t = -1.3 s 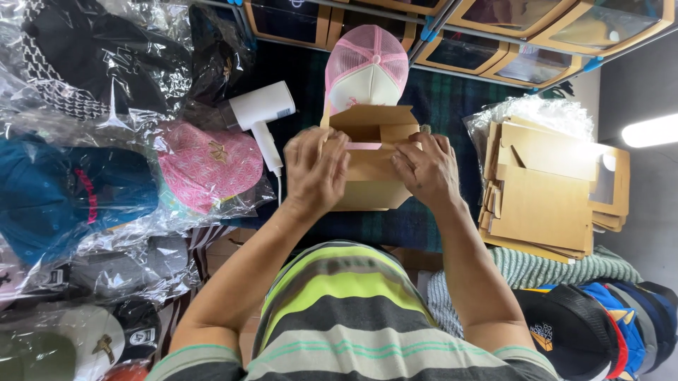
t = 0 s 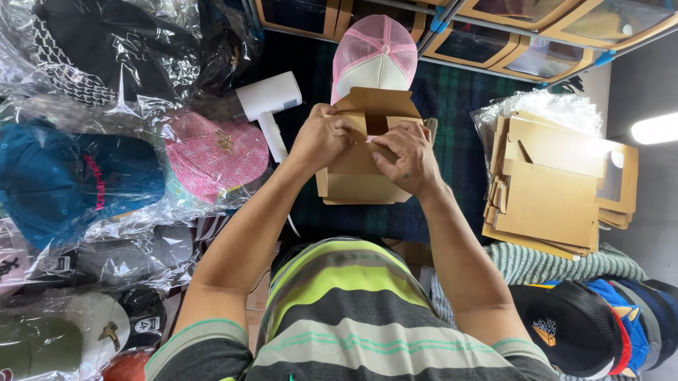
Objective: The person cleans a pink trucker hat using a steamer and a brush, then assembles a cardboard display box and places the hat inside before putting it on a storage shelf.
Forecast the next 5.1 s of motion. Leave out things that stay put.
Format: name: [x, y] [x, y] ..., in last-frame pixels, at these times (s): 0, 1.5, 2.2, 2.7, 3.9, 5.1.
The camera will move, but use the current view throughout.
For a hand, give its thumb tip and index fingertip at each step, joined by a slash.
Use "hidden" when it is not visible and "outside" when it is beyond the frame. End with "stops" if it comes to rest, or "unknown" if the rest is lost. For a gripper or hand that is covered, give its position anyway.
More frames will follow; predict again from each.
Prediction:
brown cardboard window box: [369, 153] [371, 158] [371, 158] [371, 160] [376, 166] [389, 162]
left hand: [351, 135]/[351, 129] [357, 135]/[351, 114] [355, 135]/[352, 125] [349, 132]/[349, 123] [325, 129]/[334, 129] [314, 164]/[322, 178]
right hand: [371, 155]/[374, 142] [399, 146]/[406, 122] [396, 145]/[401, 128] [397, 144]/[399, 134] [432, 137]/[410, 134] [428, 165]/[420, 155]

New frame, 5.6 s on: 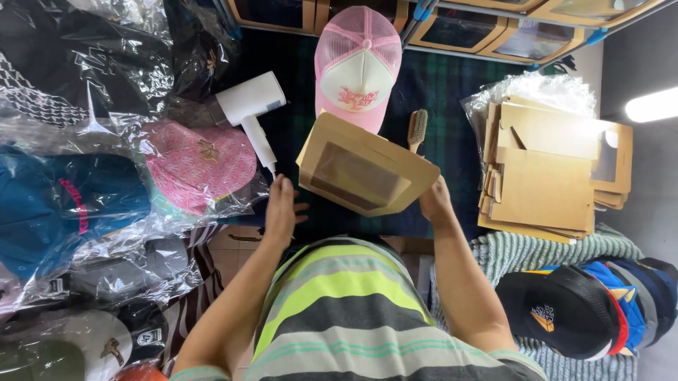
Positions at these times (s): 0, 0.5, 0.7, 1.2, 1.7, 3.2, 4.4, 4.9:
brown cardboard window box: [362, 167] [330, 216] [317, 210] [336, 181] [350, 189] [356, 156] [355, 171] [357, 155]
left hand: [284, 181]/[281, 177] [300, 165]/[302, 157] [310, 149]/[322, 158] [234, 110]/[249, 93] [251, 171]/[289, 160] [309, 120]/[305, 104] [329, 151]/[329, 147] [325, 130]/[325, 133]
right hand: [415, 171]/[409, 162] [350, 221]/[341, 212] [333, 252]/[324, 244] [366, 208]/[366, 213] [368, 214]/[394, 184] [400, 125]/[412, 99] [379, 158]/[374, 151] [388, 136]/[389, 140]

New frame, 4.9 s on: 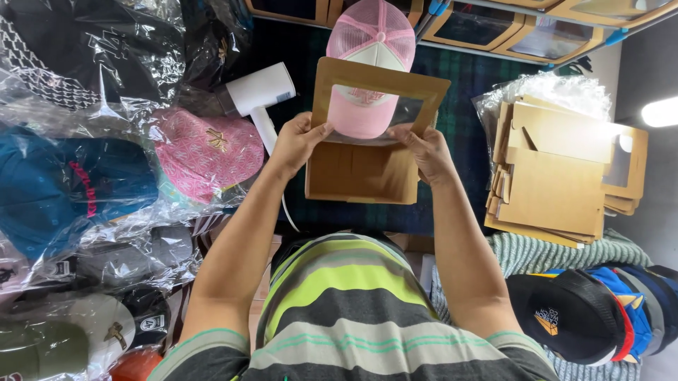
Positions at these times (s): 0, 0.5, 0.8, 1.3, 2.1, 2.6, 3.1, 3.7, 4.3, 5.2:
brown cardboard window box: [363, 148] [357, 155] [357, 160] [362, 159] [358, 173] stops
pink and white trucker hat: [369, 61] [369, 61] [369, 61] [369, 61] [369, 61] [369, 55] [375, 41] outside [368, 134] [377, 156]
left hand: [333, 121]/[332, 124] [297, 122]/[300, 124] [299, 136]/[296, 135] [300, 141]/[316, 128] [316, 52]/[302, 53] [328, 68]/[326, 58] [327, 59]/[313, 5] outside [311, 137]/[316, 80] [309, 110]/[316, 116]
right hand: [397, 129]/[398, 134] [419, 141]/[421, 136] [418, 154]/[419, 150] [415, 161]/[412, 141] [410, 58]/[403, 65] [404, 74]/[405, 64] [422, 58]/[438, 18] outside [421, 151]/[428, 94] [448, 136]/[423, 115]

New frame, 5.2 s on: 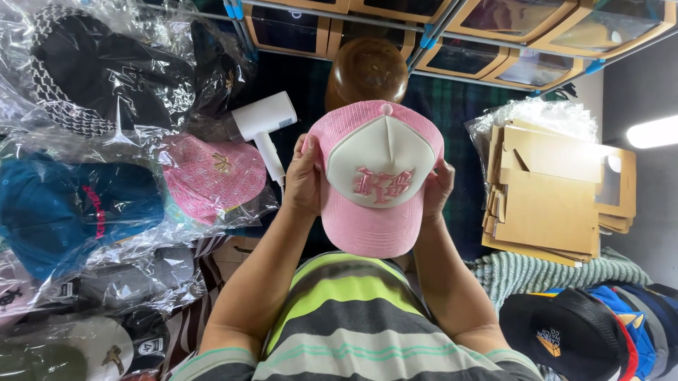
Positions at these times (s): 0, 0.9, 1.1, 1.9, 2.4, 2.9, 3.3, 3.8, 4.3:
brown cardboard window box: [358, 194] [358, 194] [358, 194] [376, 150] [364, 168] stops
pink and white trucker hat: [374, 177] [347, 175] [318, 174] [357, 198] [365, 192] [365, 183] [361, 154] [371, 153] [371, 160]
left hand: [311, 135]/[318, 141] [289, 147]/[316, 139] [279, 153]/[305, 145] [300, 154]/[320, 143] [324, 174]/[331, 175] [320, 170]/[330, 175] [298, 175]/[338, 202] [325, 174]/[319, 173] [327, 184]/[321, 179]
right hand: [441, 158]/[417, 138] [450, 163]/[429, 139] [391, 240]/[400, 176] [432, 118]/[439, 103] [425, 152]/[437, 148] [387, 248]/[378, 200] [406, 183]/[387, 168] [404, 157]/[397, 158] [399, 155]/[399, 152]

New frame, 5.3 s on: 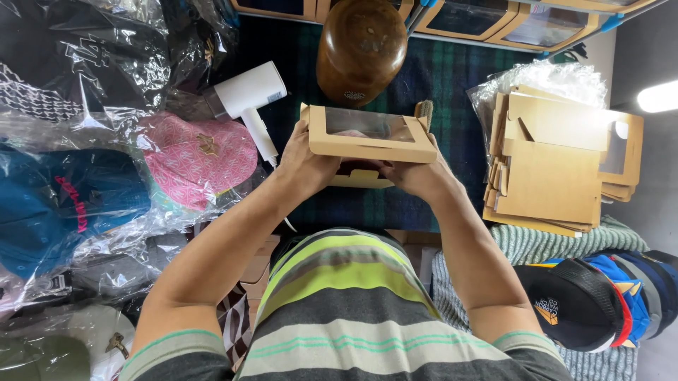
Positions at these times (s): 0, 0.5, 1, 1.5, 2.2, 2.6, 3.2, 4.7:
brown cardboard window box: [363, 146] [363, 151] [360, 124] [361, 126] [358, 127] [361, 136] [368, 135] [361, 128]
pink and white trucker hat: [360, 151] [350, 129] stops
left hand: [343, 153]/[346, 145] [334, 137]/[325, 145] [302, 124]/[304, 83] [308, 117]/[304, 95] [315, 114]/[308, 88] [308, 125]/[295, 79] [342, 148]/[330, 109] [328, 143]/[324, 133]
right hand: [373, 166]/[389, 156] [391, 159]/[407, 147] [416, 134]/[417, 95] [409, 116]/[410, 88] [401, 124]/[407, 102] [408, 131]/[417, 107] [414, 123]/[440, 105] [402, 150]/[409, 144]

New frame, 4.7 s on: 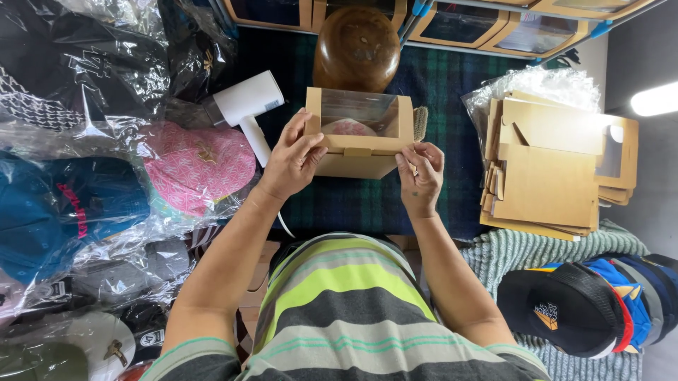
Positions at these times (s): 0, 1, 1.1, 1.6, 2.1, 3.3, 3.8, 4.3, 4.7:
left hand: [327, 147]/[323, 138] [318, 161]/[321, 144] [317, 161]/[319, 143] [316, 162]/[319, 149] [346, 168]/[353, 158] [350, 169]/[347, 164] [349, 170]/[348, 165] [350, 167]/[347, 156] [345, 161]/[345, 157]
right hand: [400, 154]/[407, 148] [396, 168]/[399, 160] [396, 167]/[397, 160] [393, 166]/[392, 161] [369, 166]/[369, 154] [366, 172]/[368, 164] [367, 172]/[368, 165] [365, 170]/[369, 162] [366, 163]/[371, 159]

